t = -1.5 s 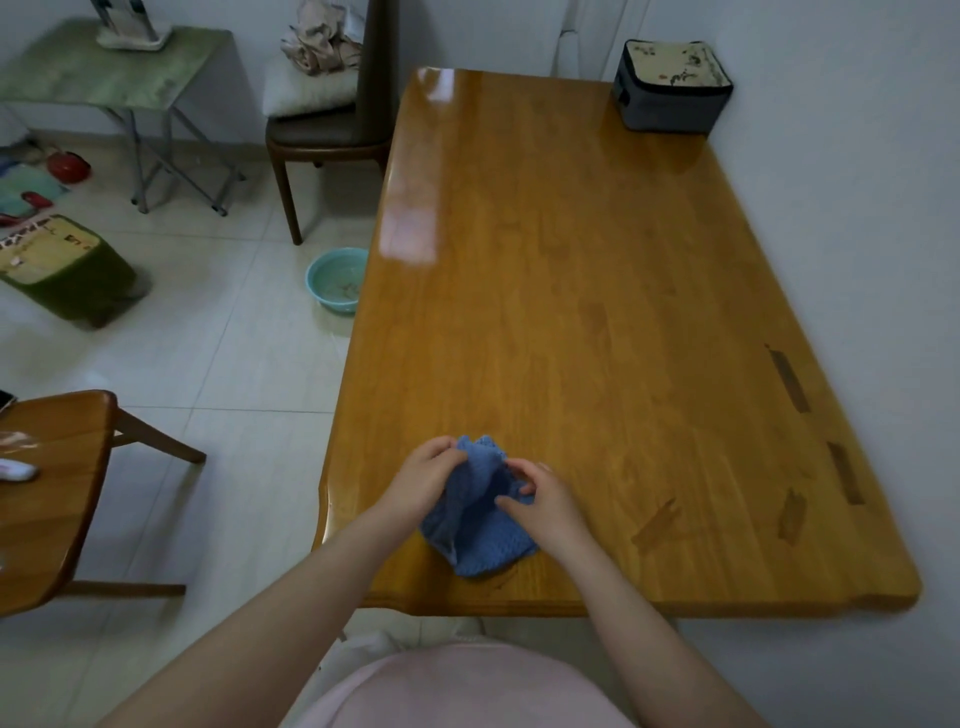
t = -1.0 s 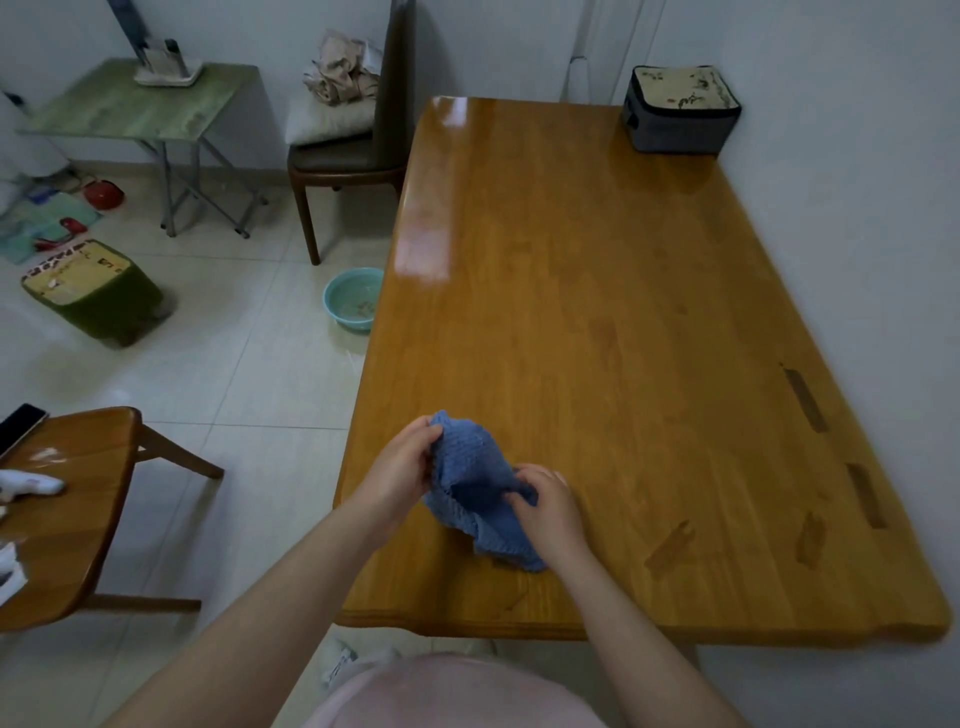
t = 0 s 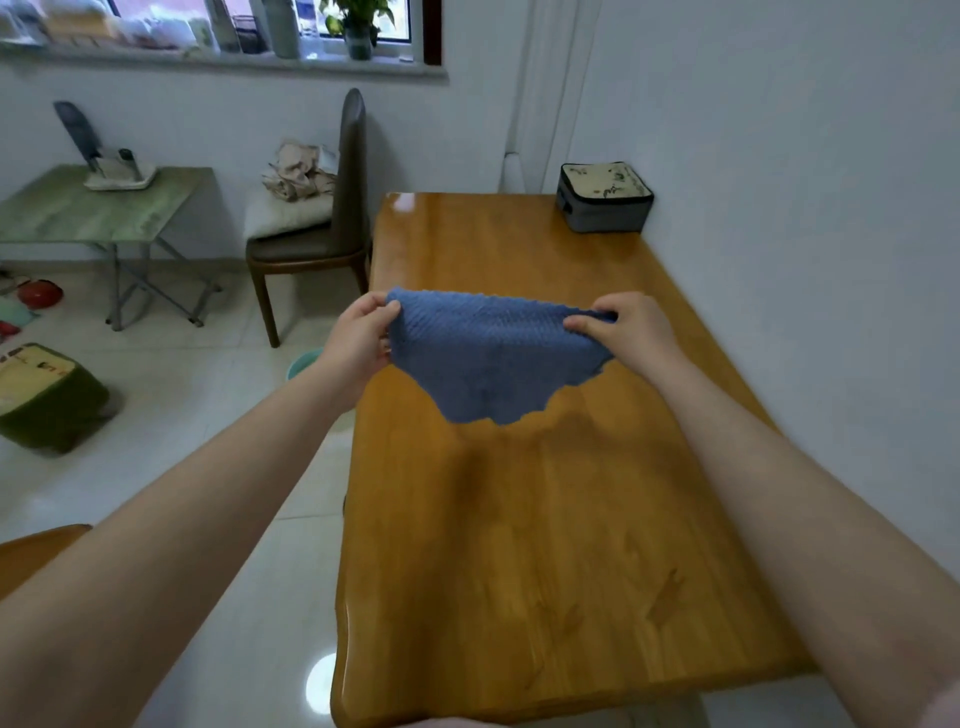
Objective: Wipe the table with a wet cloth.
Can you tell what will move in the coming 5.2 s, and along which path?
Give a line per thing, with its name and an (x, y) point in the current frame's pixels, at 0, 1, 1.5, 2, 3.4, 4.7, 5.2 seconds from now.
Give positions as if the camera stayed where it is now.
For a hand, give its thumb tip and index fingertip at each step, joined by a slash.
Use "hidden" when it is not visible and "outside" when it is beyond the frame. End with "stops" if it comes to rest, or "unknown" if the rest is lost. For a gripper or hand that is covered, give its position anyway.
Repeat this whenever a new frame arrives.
blue cleaning cloth: (495, 351) (470, 516) (478, 514) (432, 505) (417, 540) (589, 604) (533, 616)
left hand: (400, 303)/(407, 309) (396, 469)/(395, 456) (435, 529)/(442, 504) (400, 521)/(406, 489) (349, 504)/(354, 489) (481, 603)/(460, 565) (460, 601)/(443, 563)
right hand: (564, 317)/(607, 336) (521, 477)/(532, 477) (543, 525)/(559, 538) (460, 483)/(468, 478) (376, 525)/(396, 492) (547, 593)/(553, 547) (480, 627)/(484, 575)

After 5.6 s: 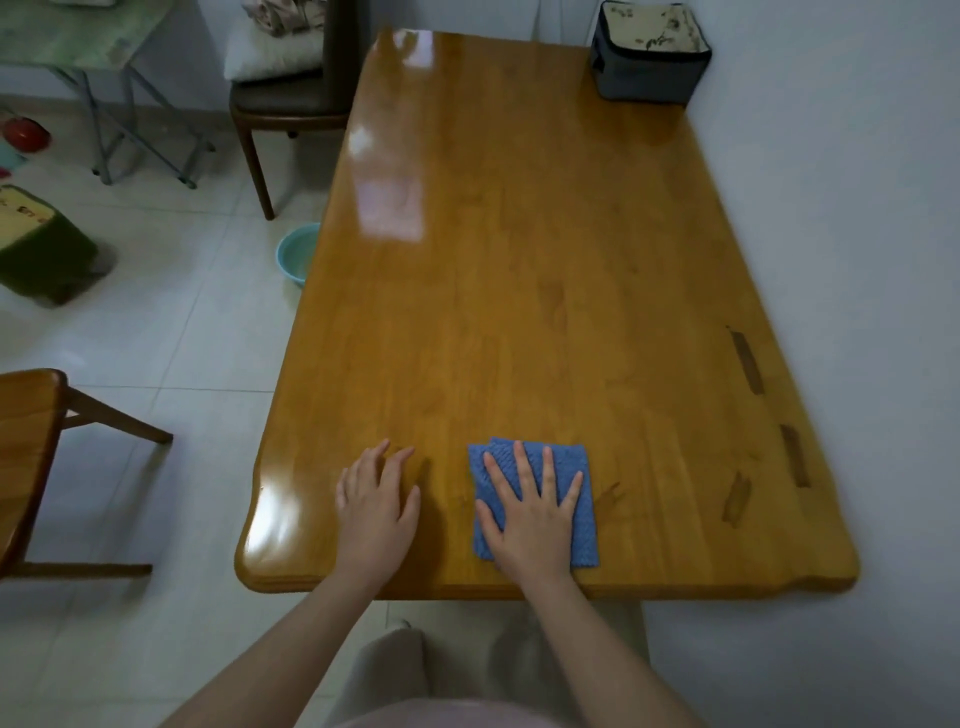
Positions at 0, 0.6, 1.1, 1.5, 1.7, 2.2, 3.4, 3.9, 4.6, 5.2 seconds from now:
blue cleaning cloth: (533, 503) (688, 471) (672, 494) (736, 509) (769, 496) (774, 432) (718, 349) (731, 411) (726, 314) (661, 357)
left hand: (414, 484)/(404, 448) (525, 465)/(512, 432) (542, 459)/(532, 420) (567, 457)/(570, 410) (588, 458)/(590, 411) (637, 420)/(630, 372) (618, 415)/(618, 370) (614, 421)/(611, 381) (594, 416)/(584, 378) (577, 426)/(567, 386)
right hand: (479, 501)/(493, 456) (642, 467)/(642, 432) (620, 489)/(628, 450) (686, 492)/(704, 459) (721, 482)/(735, 448) (729, 424)/(736, 392) (697, 340)/(681, 319) (698, 404)/(702, 377) (708, 297)/(716, 275) (635, 347)/(637, 319)

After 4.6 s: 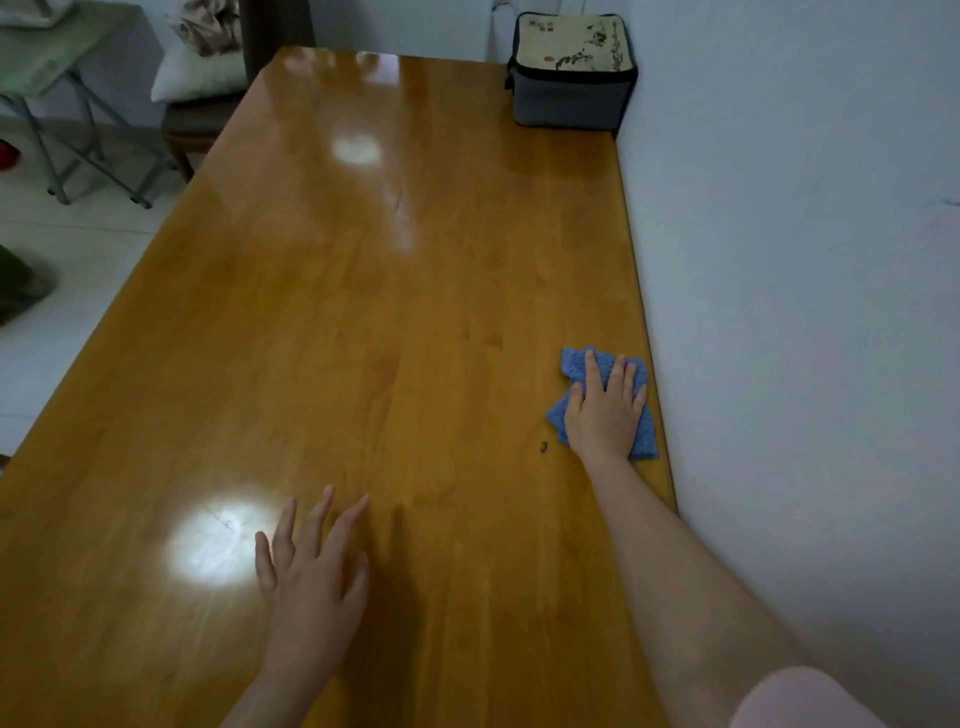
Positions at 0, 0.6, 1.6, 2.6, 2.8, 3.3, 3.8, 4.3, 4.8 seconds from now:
blue cleaning cloth: (603, 404) (498, 465) (443, 646) (174, 639) (116, 620) (69, 546) (70, 474) (69, 412) (121, 316)
left hand: (361, 561)/(365, 503) (332, 576)/(340, 513) (163, 633)/(162, 555) outside outside outside outside outside outside
right hand: (580, 382)/(597, 352) (463, 451)/(475, 413) (410, 619)/(463, 567) (125, 602)/(212, 572) (53, 591)/(150, 561) outside/(47, 504) outside/(59, 425) (34, 368)/(108, 372) (90, 294)/(139, 286)

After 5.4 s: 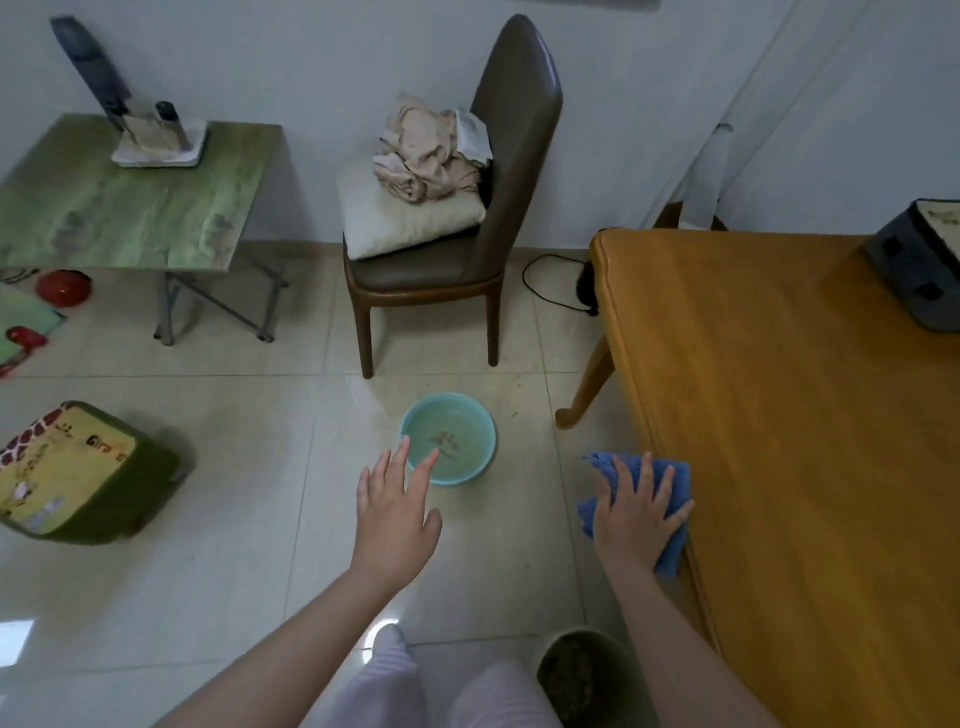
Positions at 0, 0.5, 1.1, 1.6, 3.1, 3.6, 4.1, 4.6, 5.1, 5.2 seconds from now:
blue cleaning cloth: (638, 507) (560, 378) (472, 413) (444, 432) (446, 439) (435, 434) (446, 438) (442, 444) (450, 444) (450, 441)
left hand: (432, 501)/(430, 438) (441, 357)/(430, 312) (416, 393)/(418, 362) (432, 422)/(433, 430) (431, 432)/(437, 437) unknown
right hand: (603, 488)/(615, 466) (561, 383)/(563, 359) (475, 405)/(479, 396) (439, 433)/(451, 420) (472, 425)/(471, 431) (430, 428)/(431, 438) (460, 424)/(458, 430) (447, 427)/(444, 441) (447, 431)/(452, 428) (445, 423)/(450, 425)

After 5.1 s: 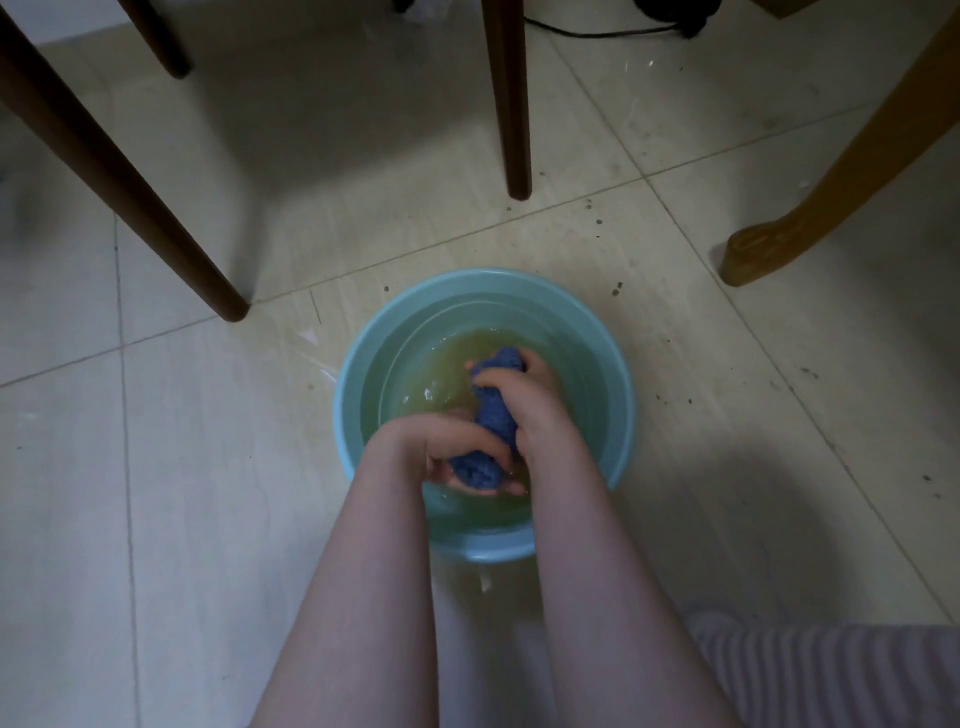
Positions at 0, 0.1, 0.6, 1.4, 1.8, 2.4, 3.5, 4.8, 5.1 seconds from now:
blue cleaning cloth: (494, 417) (493, 411) (491, 412) (477, 422) (469, 391) (468, 429) hidden (480, 336) (481, 345)
left hand: (511, 471)/(520, 463) (514, 475)/(505, 464) (484, 421)/(479, 415) (445, 416)/(440, 423) (467, 383)/(478, 393) (475, 392)/(469, 403) (488, 299)/(487, 352) (463, 321)/(446, 306) (441, 311)/(427, 296)
right hand: (473, 384)/(483, 369) (460, 362)/(475, 363) (488, 372)/(509, 378) (499, 412)/(503, 402) (450, 370)/(465, 405) (497, 387)/(492, 395) (493, 401)/(485, 431) (497, 304)/(519, 304) (510, 284)/(516, 289)

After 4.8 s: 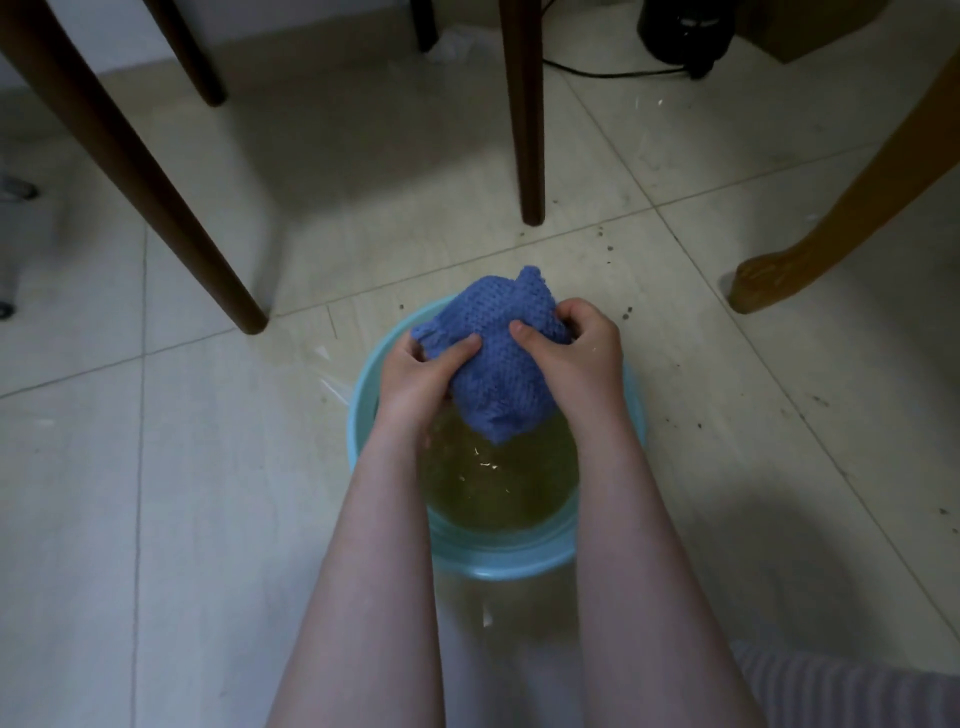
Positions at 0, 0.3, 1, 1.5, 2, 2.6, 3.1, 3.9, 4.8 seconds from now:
blue cleaning cloth: (495, 353) (495, 361) (505, 327) (451, 323) (480, 343) (446, 364) (490, 347) (466, 205) hidden
left hand: (478, 337)/(462, 323) (458, 327)/(444, 313) (487, 346)/(476, 351) (436, 285)/(426, 293) (423, 311)/(428, 290) (438, 294)/(437, 311) (423, 313)/(424, 318) (381, 151)/(392, 164) unknown
right hand: (512, 322)/(533, 322) (526, 303)/(532, 308) (525, 250)/(540, 219) (531, 275)/(537, 284) (548, 295)/(548, 292) (488, 336)/(488, 334) (530, 259)/(526, 283) (555, 85)/(530, 122) unknown

